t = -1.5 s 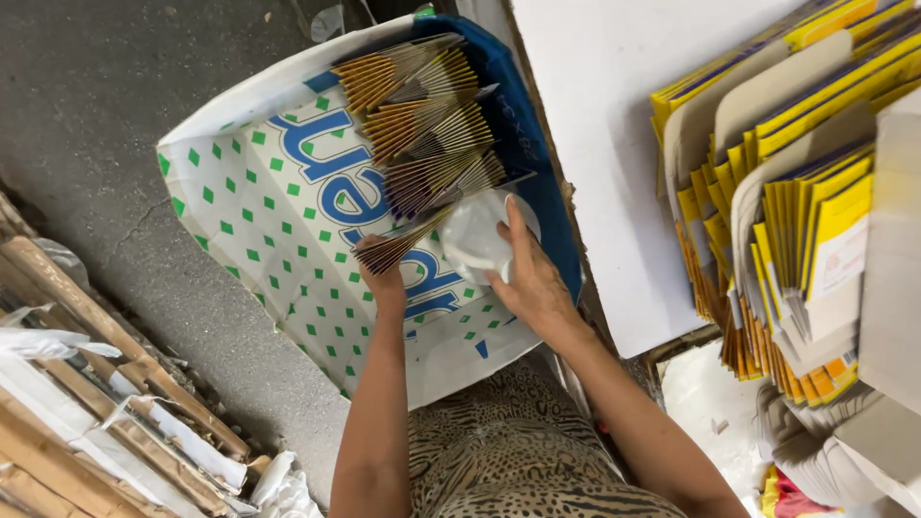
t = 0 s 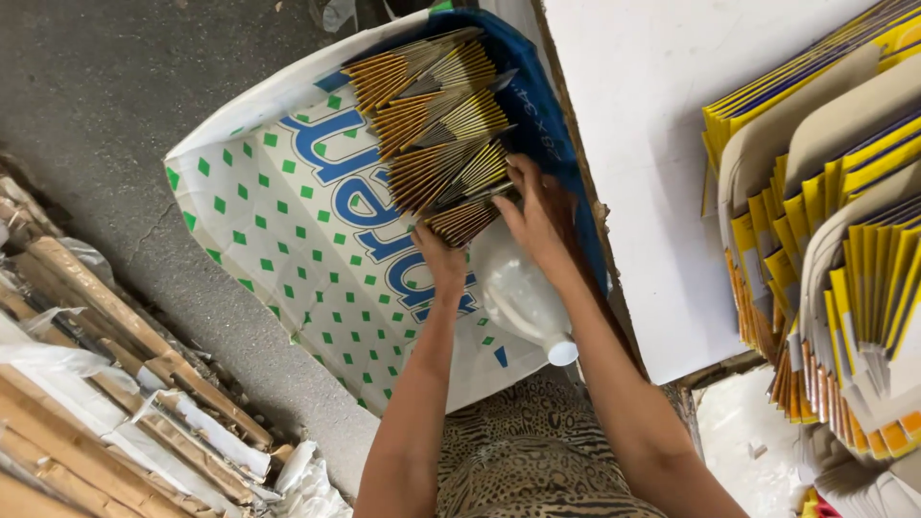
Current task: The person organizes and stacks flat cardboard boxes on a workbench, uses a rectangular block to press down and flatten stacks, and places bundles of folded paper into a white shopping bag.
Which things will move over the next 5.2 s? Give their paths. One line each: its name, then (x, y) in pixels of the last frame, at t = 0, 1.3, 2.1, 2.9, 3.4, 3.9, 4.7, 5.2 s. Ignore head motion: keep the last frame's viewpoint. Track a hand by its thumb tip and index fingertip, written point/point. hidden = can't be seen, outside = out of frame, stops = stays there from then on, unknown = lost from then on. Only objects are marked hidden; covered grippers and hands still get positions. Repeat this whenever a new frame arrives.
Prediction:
bundle of flat yellow printed cartons: (466, 217) (737, 253) hidden hidden hidden hidden hidden hidden
left hand: (461, 232)/(434, 218) (451, 146)/(433, 88) unknown
right hand: (492, 205)/(516, 159) (848, 411)/(919, 333) outside outside outside outside outside outside

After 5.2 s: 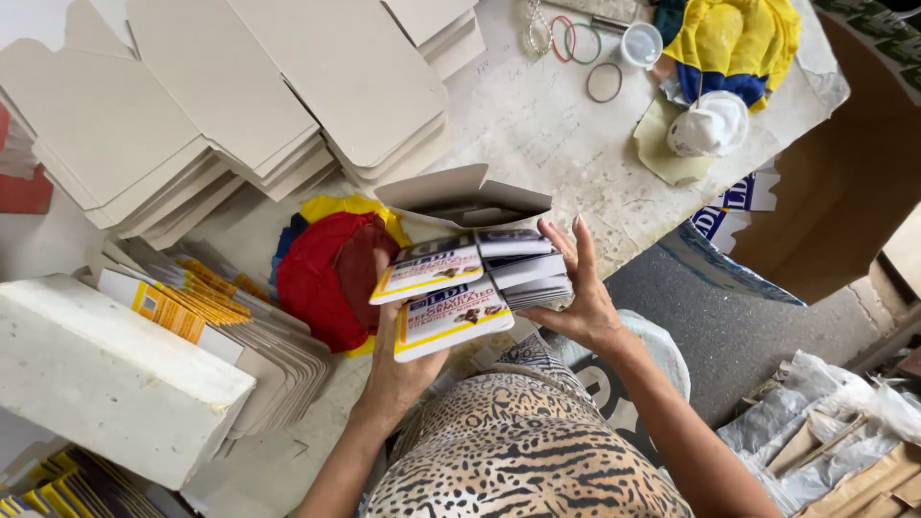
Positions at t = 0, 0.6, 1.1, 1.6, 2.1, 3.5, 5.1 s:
bundle of flat yellow printed cartons: (468, 266) (477, 235) (473, 250) (476, 248) (488, 244) (513, 266) (340, 489)
left hand: (458, 325)/(419, 277) (435, 309)/(407, 250) (433, 301)/(414, 254) (447, 309)/(419, 259) (457, 315)/(428, 267) (484, 362)/(447, 298) outside/(287, 514)
right hand: (523, 312)/(587, 216) (521, 291)/(584, 204) (516, 292)/(594, 213) (518, 287)/(599, 222) (520, 295)/(601, 234) (536, 330)/(623, 288) unknown

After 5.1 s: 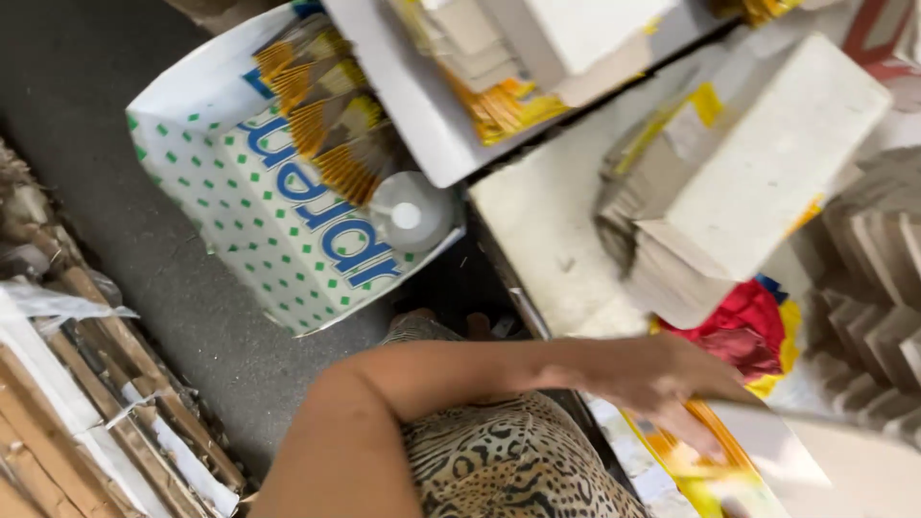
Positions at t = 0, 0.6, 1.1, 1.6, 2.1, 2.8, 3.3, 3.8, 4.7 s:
bundle of flat yellow printed cartons: (763, 460) (354, 186) (352, 186) (372, 184) (378, 180) (378, 180) (378, 180) (378, 180) hidden
left hand: (708, 459)/(758, 418) (346, 214)/(312, 159) (340, 202)/(328, 173) (344, 195)/(331, 160) (310, 127)/(299, 94) outside outside outside outside

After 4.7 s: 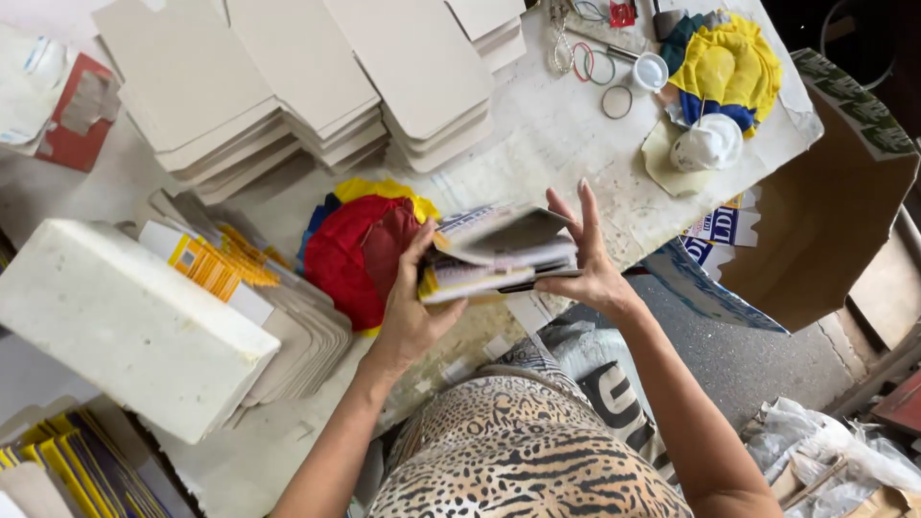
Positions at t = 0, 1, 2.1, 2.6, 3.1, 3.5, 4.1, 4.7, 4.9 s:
bundle of flat yellow printed cartons: (498, 252) (484, 220) (493, 222) (493, 217) (492, 209) (489, 212) (489, 200) (469, 156) (506, 187)
left hand: (465, 299)/(430, 230) (456, 277)/(416, 217) (452, 294)/(412, 243) (456, 298)/(411, 241) (458, 298)/(404, 238) (450, 314)/(415, 257) (460, 316)/(390, 245) (463, 209)/(405, 176) (474, 239)/(446, 214)
right hand: (535, 290)/(584, 181) (518, 291)/(590, 194) (524, 315)/(610, 234) (521, 315)/(610, 239) (523, 298)/(600, 243) (527, 299)/(591, 250) (502, 322)/(587, 248) (520, 97)/(566, 42) (533, 171)/(578, 99)

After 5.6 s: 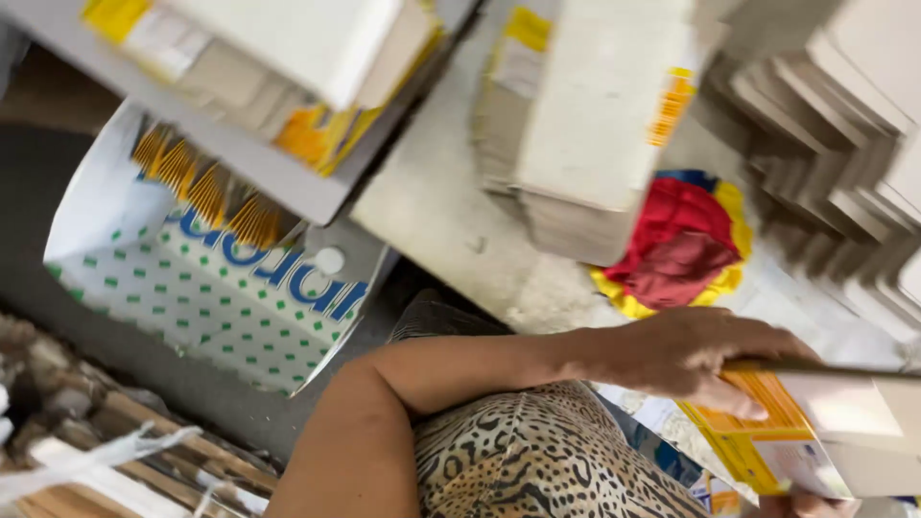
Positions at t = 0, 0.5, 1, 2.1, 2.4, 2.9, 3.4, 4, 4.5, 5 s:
bundle of flat yellow printed cartons: (813, 424) (252, 237) (205, 345) (254, 267) (270, 249) (270, 249) hidden hidden hidden hidden
bundle of flat yellow printed cartons: hidden hidden hidden hidden hidden hidden outside outside outside (818, 79)
left hand: (747, 419)/(803, 373) (123, 352)/(157, 252) (220, 355)/(196, 345) (333, 301)/(290, 274) (329, 324)/(321, 310) (128, 86)/(175, 63) outside outside outside outside
right hand: (772, 407)/(794, 394) (325, 305)/(339, 255) (279, 259)/(231, 199) (201, 280)/(174, 241) (194, 310)/(181, 266) outside outside outside unknown

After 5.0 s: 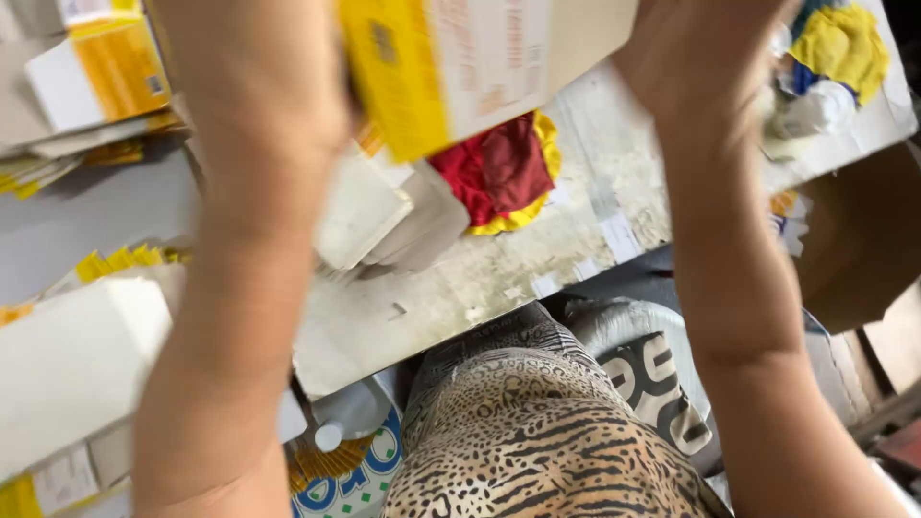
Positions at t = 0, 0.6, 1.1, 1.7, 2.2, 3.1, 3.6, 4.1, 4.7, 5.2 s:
bundle of flat yellow printed cartons: (482, 58) (693, 162) (689, 144) (675, 150) (668, 143) (661, 147) (670, 148) (667, 149) (661, 156) (663, 143)
left hand: outside (667, 179)/(665, 128) (656, 179)/(637, 102) (653, 191)/(630, 119) (627, 193)/(596, 132) (616, 211)/(594, 158) (640, 193)/(631, 159) (642, 198)/(617, 151) (629, 212)/(594, 151) (635, 200)/(581, 149)
right hand: outside (690, 204)/(764, 122) (695, 196)/(772, 100) (688, 211)/(774, 128) (690, 200)/(773, 137) (674, 218)/(764, 158) (680, 215)/(785, 154) (680, 218)/(763, 163) (684, 219)/(761, 165) (686, 214)/(773, 161)

